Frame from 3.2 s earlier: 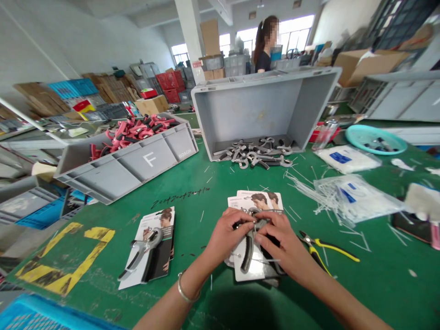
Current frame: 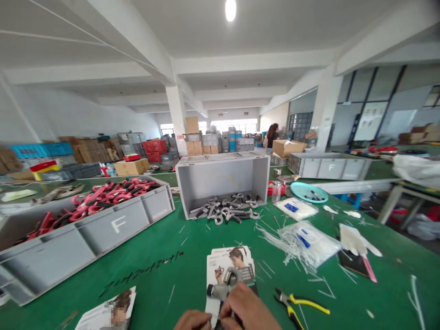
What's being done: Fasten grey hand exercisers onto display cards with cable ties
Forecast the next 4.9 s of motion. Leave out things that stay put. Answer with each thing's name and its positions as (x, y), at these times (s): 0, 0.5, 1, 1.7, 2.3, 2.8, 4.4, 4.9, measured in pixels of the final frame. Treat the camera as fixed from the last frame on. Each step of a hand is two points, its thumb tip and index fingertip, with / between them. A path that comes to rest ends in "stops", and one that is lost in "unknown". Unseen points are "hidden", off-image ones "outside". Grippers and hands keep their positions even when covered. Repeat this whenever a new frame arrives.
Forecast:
grey hand exerciser tied to a display card: (227, 291) (226, 283) (225, 305) (223, 298) (226, 307) (226, 326) hidden (231, 299)
yellow and black cutting pliers: (291, 303) (291, 303) (291, 303) (291, 303) (291, 303) hidden (241, 275) (259, 299)
right hand: (227, 324)/(223, 320) (214, 309)/(228, 315) (218, 325)/(220, 320) (219, 317)/(220, 321) (260, 306)/(259, 296) unknown

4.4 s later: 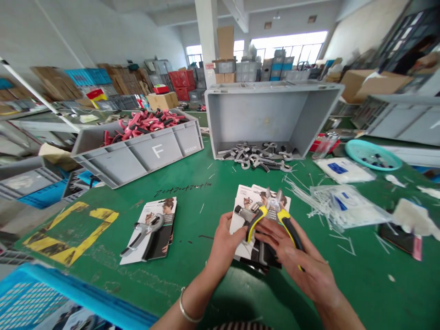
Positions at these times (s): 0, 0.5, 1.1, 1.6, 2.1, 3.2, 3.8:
grey hand exerciser tied to a display card: hidden (255, 227) (249, 219) (249, 214) (251, 214) (251, 220) (250, 219)
yellow and black cutting pliers: (274, 214) (297, 241) (297, 263) (330, 268) (328, 262) (277, 217) (274, 217)
right hand: (291, 245)/(289, 209) (293, 234)/(280, 229) (303, 273)/(261, 256) (315, 280)/(315, 298) (336, 288)/(327, 245) (290, 222)/(269, 199) (283, 230)/(274, 223)

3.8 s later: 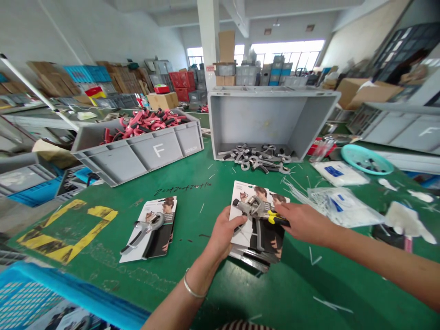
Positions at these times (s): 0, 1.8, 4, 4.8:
grey hand exerciser tied to a display card: (252, 218) (138, 225) stops
yellow and black cutting pliers: (274, 216) (302, 262) stops
printed display card: (265, 235) (265, 235) (224, 235) (226, 233)
left hand: (249, 216)/(245, 209) (173, 210)/(170, 201) (209, 222)/(214, 223) (218, 232)/(220, 229)
right hand: (282, 229)/(274, 222) (308, 216)/(304, 215) (225, 219)/(223, 222) (230, 219)/(227, 221)

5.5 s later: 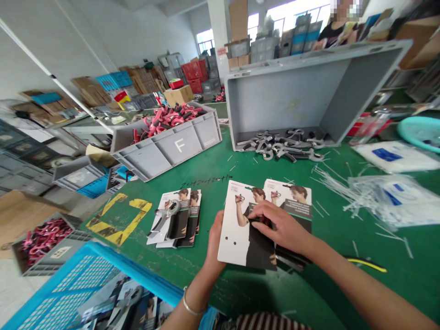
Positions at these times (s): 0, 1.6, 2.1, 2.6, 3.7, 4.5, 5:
printed display card: (247, 225) (250, 207) (254, 226) (265, 225) (268, 228) (267, 228) (264, 227)
white cable tie: hidden (357, 173) (343, 170) (281, 183) (262, 194) (255, 197) (250, 201)
left hand: (239, 223)/(237, 218) (241, 211)/(233, 201) (231, 213)/(225, 205) (243, 206)/(245, 204) (247, 211)/(244, 203) (237, 225)/(240, 225) (246, 216)/(247, 209)
right hand: (255, 225)/(250, 220) (354, 172)/(351, 172) (330, 179)/(327, 181) (266, 191)/(268, 195) (256, 196)/(253, 199) (253, 198)/(254, 200) (250, 199)/(251, 201)

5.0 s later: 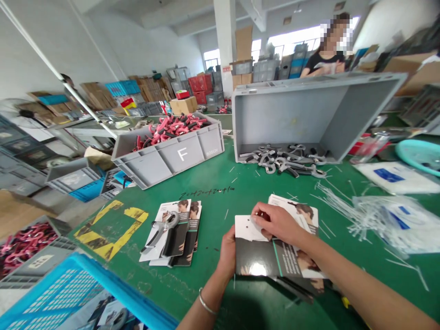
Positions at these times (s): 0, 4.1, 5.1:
printed display card: (267, 246) (303, 249) (303, 249)
grey hand exerciser: hidden (304, 171) (291, 240)
white cable tie: (254, 218) (287, 260) hidden
left hand: (250, 234)/(250, 226) (249, 249)/(242, 235) (282, 219)/(290, 215)
right hand: (254, 216)/(255, 218) (306, 176)/(306, 182) (299, 245)/(296, 247)

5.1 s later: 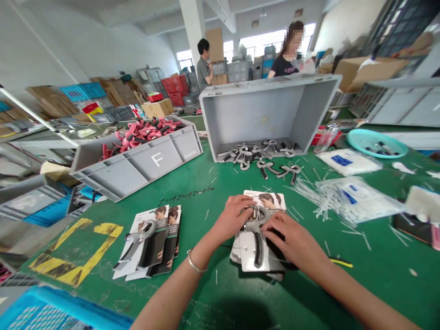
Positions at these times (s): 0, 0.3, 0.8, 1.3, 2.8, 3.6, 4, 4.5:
white cable tie: hidden hidden hidden hidden (252, 252) (260, 248) stops
left hand: (251, 211)/(258, 206) (261, 218)/(263, 218) (262, 217)/(264, 218) (262, 219)/(262, 222) (251, 255)/(255, 254) (256, 250)/(260, 250) (257, 252)/(255, 253) (257, 250)/(258, 258)
right hand: (266, 232)/(264, 234) (265, 220)/(264, 225) (266, 229)/(266, 235) (265, 224)/(263, 229) (263, 256)/(259, 258) (269, 250)/(269, 252) (267, 254)/(264, 255) (267, 253)/(270, 256)

